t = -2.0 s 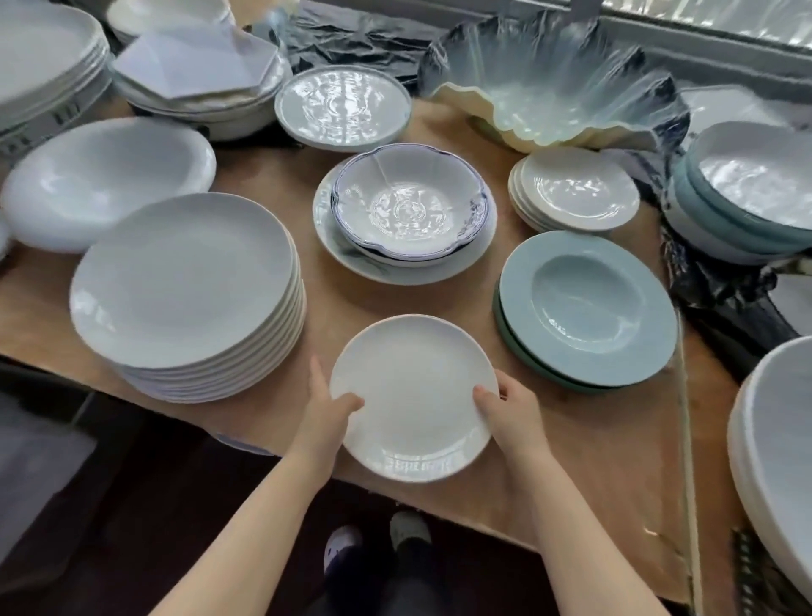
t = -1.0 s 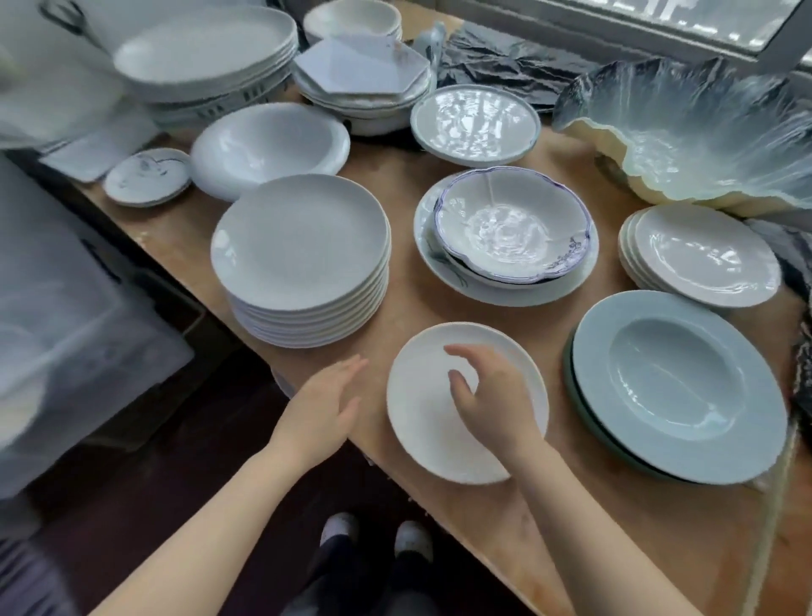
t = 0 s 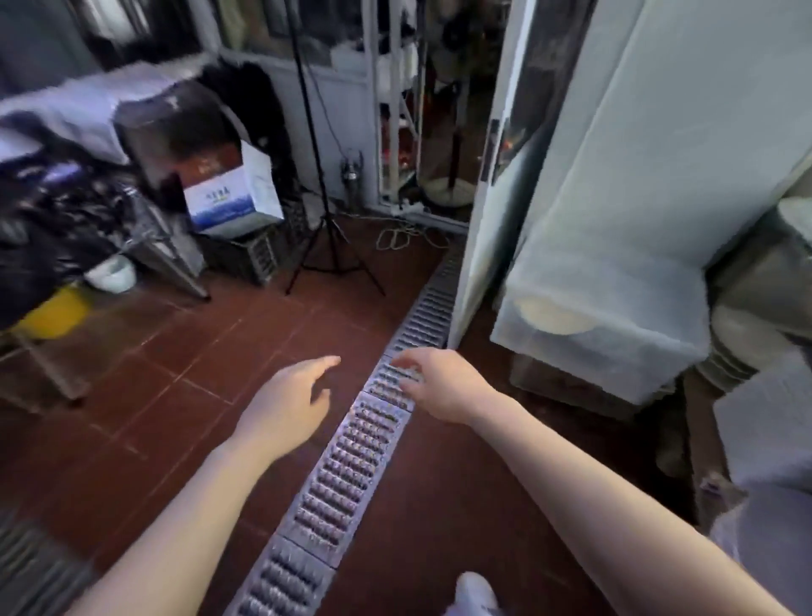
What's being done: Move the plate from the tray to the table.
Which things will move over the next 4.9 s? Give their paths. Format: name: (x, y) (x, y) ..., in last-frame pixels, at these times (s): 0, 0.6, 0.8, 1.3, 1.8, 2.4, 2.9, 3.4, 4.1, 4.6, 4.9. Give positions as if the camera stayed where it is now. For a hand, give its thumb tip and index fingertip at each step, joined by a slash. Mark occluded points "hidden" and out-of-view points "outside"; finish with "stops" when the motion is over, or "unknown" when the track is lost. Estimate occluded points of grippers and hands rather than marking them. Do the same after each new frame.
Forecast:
small stack of white plates: hidden outside outside outside outside outside outside outside outside (10, 100) (103, 124)
left hand: (327, 388)/(339, 352) outside outside outside outside outside outside outside outside outside (97, 125)/(102, 81)
right hand: (400, 378)/(391, 359) (52, 274)/(36, 270) outside outside outside outside outside outside outside (43, 106)/(35, 76) (131, 140)/(121, 107)

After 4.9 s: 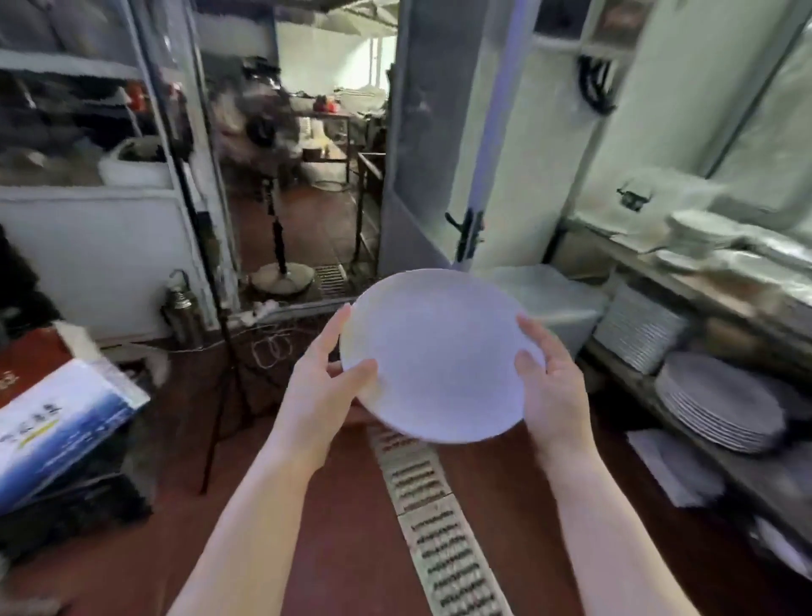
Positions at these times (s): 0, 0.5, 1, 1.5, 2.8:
small stack of white plates: (440, 356) outside outside outside outside
left hand: (371, 364)/(352, 300) (799, 330)/(806, 281) outside outside outside
right hand: (515, 353)/(512, 318) outside outside outside outside

